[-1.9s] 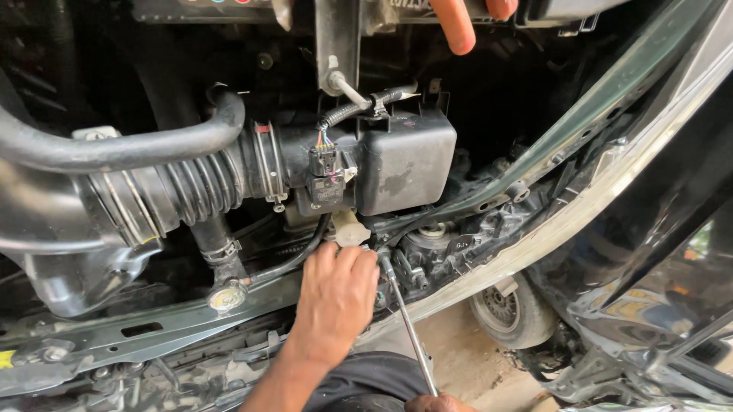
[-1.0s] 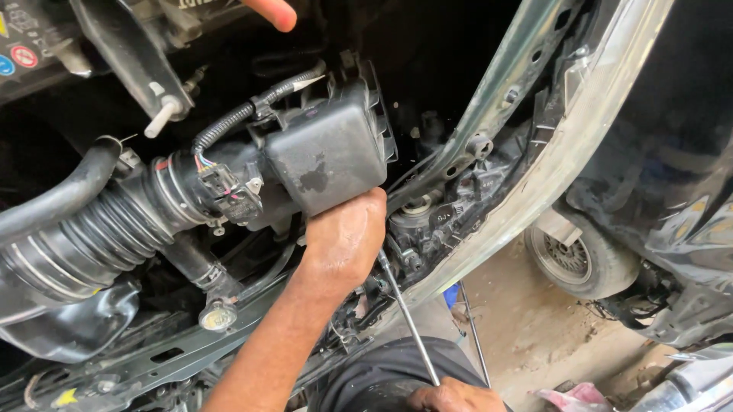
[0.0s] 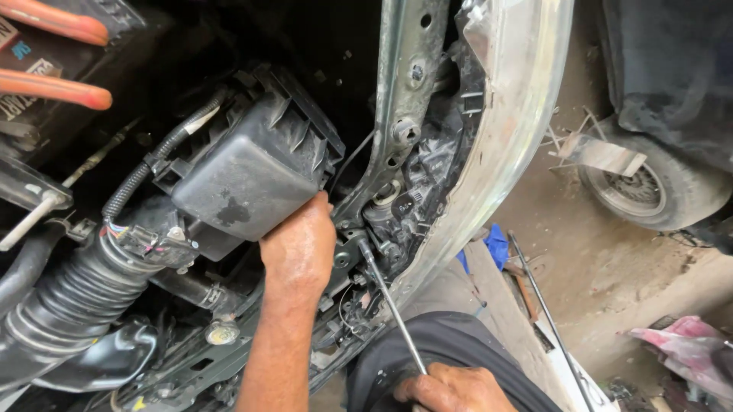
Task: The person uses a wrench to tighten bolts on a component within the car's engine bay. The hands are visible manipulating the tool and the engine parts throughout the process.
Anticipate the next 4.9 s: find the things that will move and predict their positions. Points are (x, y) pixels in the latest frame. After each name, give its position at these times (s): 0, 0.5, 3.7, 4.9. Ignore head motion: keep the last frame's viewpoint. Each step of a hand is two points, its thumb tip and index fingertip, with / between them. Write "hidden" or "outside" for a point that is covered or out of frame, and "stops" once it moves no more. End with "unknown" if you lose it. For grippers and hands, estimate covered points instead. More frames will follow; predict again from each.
metal T-handle socket wrench: (402, 326) (403, 323) hidden (382, 330)
left hand: (318, 206)/(315, 200) (323, 263)/(320, 242) (337, 263)/(309, 241) (433, 328)/(404, 322)

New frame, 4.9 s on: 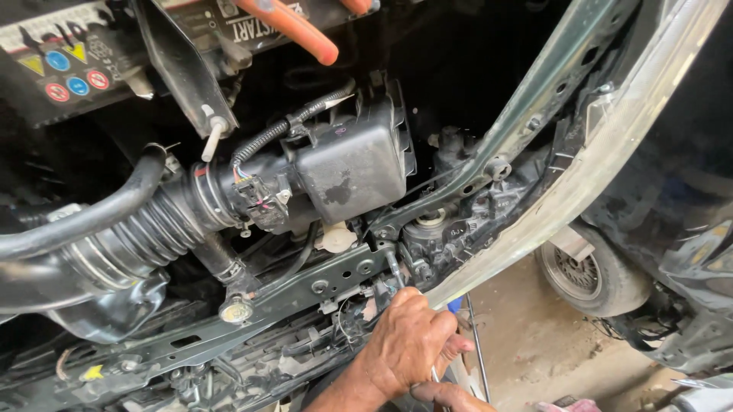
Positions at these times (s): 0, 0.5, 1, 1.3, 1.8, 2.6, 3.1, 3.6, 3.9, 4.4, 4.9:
metal T-handle socket wrench: (421, 341) (427, 335) (421, 341) (418, 350) (423, 354) (400, 401) (459, 407) outside (438, 352) (429, 378) outside
left hand: (473, 347)/(443, 337) (424, 325)/(404, 289) (375, 287)/(344, 237) (363, 279)/(343, 237) (369, 280)/(337, 227) (366, 275)/(336, 231) (366, 280)/(333, 234) (364, 280)/(334, 233) (356, 270)/(328, 231) (362, 278)/(354, 246) (372, 283)/(352, 237)

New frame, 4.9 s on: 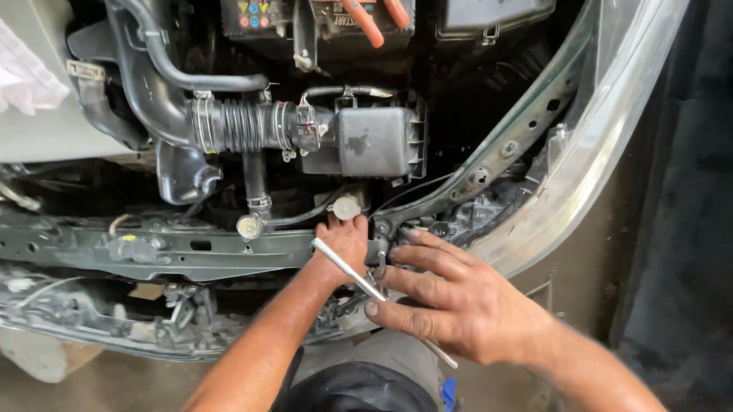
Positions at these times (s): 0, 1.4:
metal T-handle socket wrench: (379, 293) (425, 302)
left hand: (363, 271)/(355, 227) (375, 246)/(369, 213)
right hand: (408, 338)/(377, 320) (449, 348)/(437, 305)

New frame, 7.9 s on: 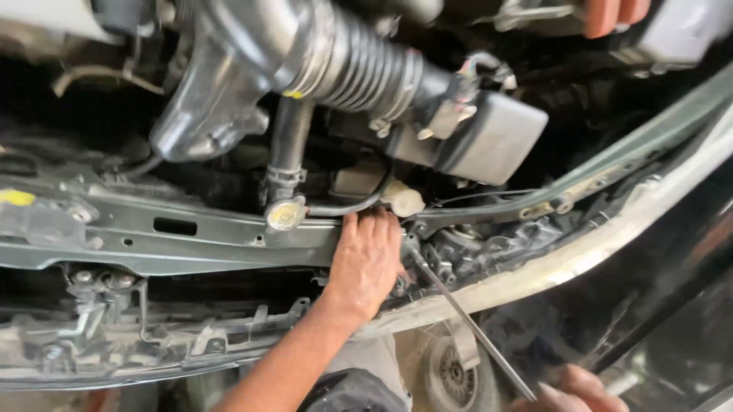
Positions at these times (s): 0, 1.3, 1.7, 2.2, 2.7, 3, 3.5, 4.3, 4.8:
metal T-handle socket wrench: (476, 331) (502, 338) (452, 313) (449, 319) (435, 321) (416, 328) (424, 320) (469, 303) (532, 339)
left hand: (404, 263)/(386, 204) (374, 232)/(377, 195) (379, 230)/(381, 194) (380, 233)/(384, 192) (390, 249)/(367, 196) (386, 251)/(361, 199) (389, 242)/(363, 193) (370, 243)/(358, 188) (367, 245)/(353, 183)
right hand: (560, 383)/(566, 382) (512, 385)/(524, 321) (471, 377)/(466, 322) (481, 377)/(473, 337) (452, 393)/(452, 341) (433, 399)/(434, 352) (439, 385)/(441, 341) (440, 386)/(449, 313) (544, 409)/(495, 385)

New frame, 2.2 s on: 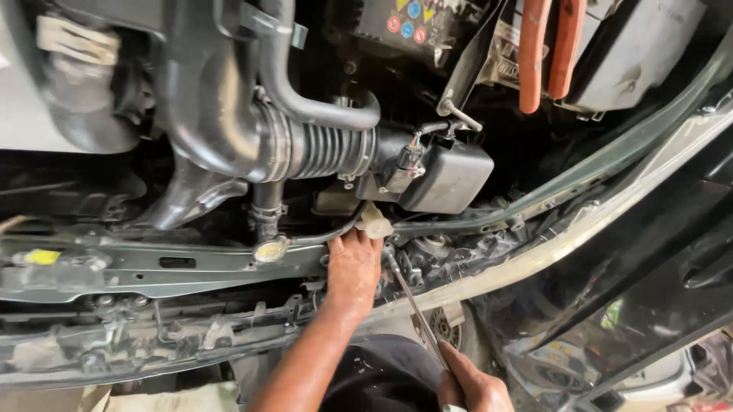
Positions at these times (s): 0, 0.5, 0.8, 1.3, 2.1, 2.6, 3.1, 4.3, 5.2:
metal T-handle socket wrench: (426, 327) (415, 329) (402, 332) (406, 327) (426, 325) (458, 362) (446, 377) (496, 384) (498, 397)
left hand: (367, 254)/(370, 219) (375, 269)/(354, 224) (373, 269)/(350, 226) (375, 262)/(351, 221) (360, 262)/(347, 216) (358, 262)/(343, 211) (350, 259)/(342, 211) (343, 260)/(338, 216) (332, 290)/(350, 229)
right hand: (450, 377)/(445, 343) (427, 389)/(428, 346) (415, 392)/(416, 353) (416, 383)/(419, 346) (396, 392)/(408, 334) outside/(425, 397) (440, 394)/(437, 375) (475, 380)/(504, 384) (524, 399)/(476, 394)

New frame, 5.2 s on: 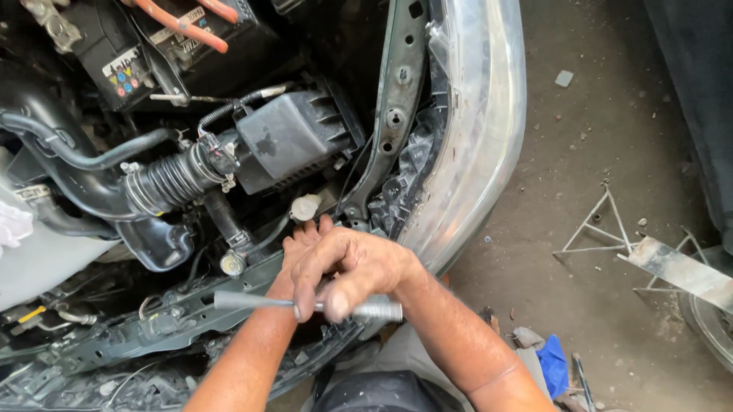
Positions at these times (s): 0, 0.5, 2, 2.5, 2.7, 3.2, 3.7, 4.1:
metal T-handle socket wrench: (314, 304) (313, 296) (324, 295) (324, 293) (327, 311) (338, 307) (320, 313) (323, 291)
left hand: (329, 284)/(324, 230) (338, 252)/(321, 222) (337, 247)/(322, 219) (342, 250)/(322, 224) (349, 250)/(324, 223) (348, 252)/(322, 221) (339, 253)/(319, 222) (338, 262)/(321, 225)
right hand: (337, 300)/(307, 309) (295, 327)/(284, 283) (308, 301)/(290, 292) (320, 333)/(280, 280) (292, 337)/(284, 314) (309, 293)/(293, 274) (344, 329)/(306, 311) (307, 326)/(322, 267)

